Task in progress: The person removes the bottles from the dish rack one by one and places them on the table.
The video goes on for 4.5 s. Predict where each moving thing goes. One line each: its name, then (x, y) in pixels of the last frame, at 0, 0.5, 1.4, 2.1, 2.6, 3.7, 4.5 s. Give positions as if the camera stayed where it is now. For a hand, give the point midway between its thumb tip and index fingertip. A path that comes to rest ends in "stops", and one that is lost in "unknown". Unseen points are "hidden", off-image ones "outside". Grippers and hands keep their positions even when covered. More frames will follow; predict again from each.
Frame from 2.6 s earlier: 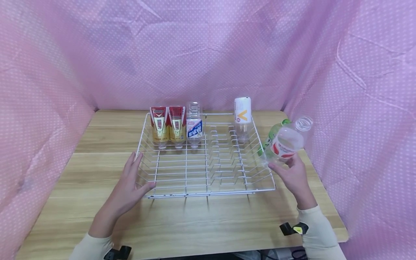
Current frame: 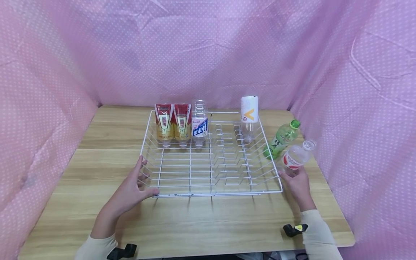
clear bottle with red and white label: (295, 157) (295, 158) (303, 162) stops
right hand: (286, 168) (292, 165) (325, 125) (274, 97) (262, 97) (248, 111) (248, 110)

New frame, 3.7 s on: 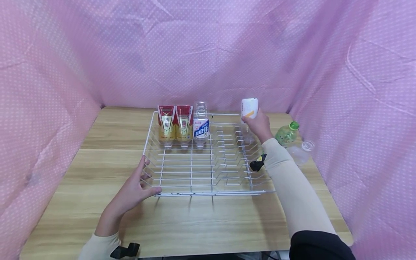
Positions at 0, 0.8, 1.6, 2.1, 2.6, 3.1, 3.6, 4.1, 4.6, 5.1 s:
clear bottle with white label and orange V: (249, 118) (249, 117) (252, 112) (253, 108) (258, 104) (258, 101) (257, 101) (254, 104) (249, 113) (244, 116)
left hand: (149, 171) (149, 171) (149, 171) (149, 171) (149, 170) (149, 170) (149, 170) (149, 170) (149, 170) (159, 167)
right hand: (248, 113) (248, 112) (250, 106) (252, 101) (257, 97) (259, 93) (258, 93) (254, 96) (246, 105) (239, 110)

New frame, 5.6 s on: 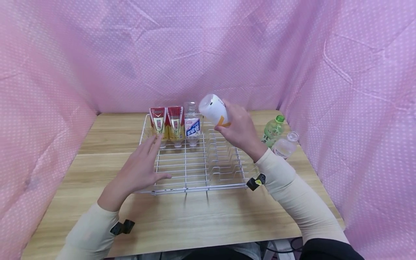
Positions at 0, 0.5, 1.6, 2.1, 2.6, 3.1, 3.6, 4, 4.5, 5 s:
clear bottle with white label and orange V: (220, 117) (216, 124) (206, 134) (205, 134) (202, 133) (195, 132) (186, 130) (177, 130) (161, 129) (139, 128)
left hand: (164, 156) (173, 148) (194, 131) (194, 133) (188, 132) (186, 133) (180, 138) (172, 138) (157, 137) (136, 133)
right hand: (216, 114) (211, 121) (194, 139) (195, 140) (212, 127) (221, 123) (225, 127) (237, 136) (249, 149) (252, 156)

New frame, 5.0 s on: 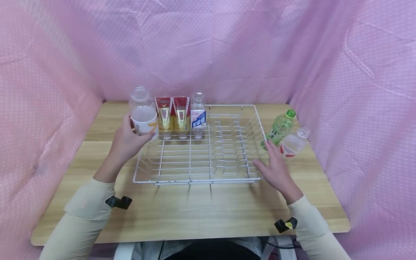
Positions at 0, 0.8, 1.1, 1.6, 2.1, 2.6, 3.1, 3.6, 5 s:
clear bottle with white label and orange V: (144, 117) (117, 118) (119, 124) (125, 132) (129, 134) (132, 136) stops
left hand: (141, 122) (118, 124) (119, 129) (124, 136) (128, 138) (131, 145) (129, 145) stops
right hand: (259, 151) (265, 158) (265, 157) (265, 157) (266, 158) (266, 159) (266, 158) (265, 158) (220, 117)

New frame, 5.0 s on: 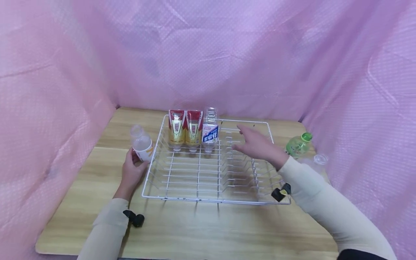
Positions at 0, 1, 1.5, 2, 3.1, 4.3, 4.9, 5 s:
clear bottle with blue label: (210, 131) (210, 131) (210, 130) (210, 130) (212, 130) (213, 136) (214, 137) (214, 139)
left hand: (137, 155) (136, 154) (136, 155) (136, 154) (127, 148) (172, 135) (186, 139) (187, 139)
right hand: (234, 135) (217, 126) (212, 128) (212, 127) (214, 126) (212, 134) stops

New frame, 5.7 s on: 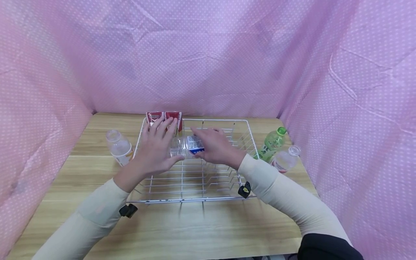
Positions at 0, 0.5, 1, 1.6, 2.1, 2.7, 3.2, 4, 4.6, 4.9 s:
clear bottle with blue label: (191, 146) (188, 147) (188, 148) (187, 150) (188, 148) (186, 144) (181, 140) (179, 137) (178, 135) (173, 135)
left hand: (178, 140) (187, 144) (188, 147) (186, 151) (186, 152) (182, 150) (176, 146) (175, 142) (175, 141) (170, 140)
right hand: (190, 142) (187, 144) (185, 146) (185, 148) (189, 146) (211, 146) (233, 157) (251, 172) (251, 176) (251, 178)

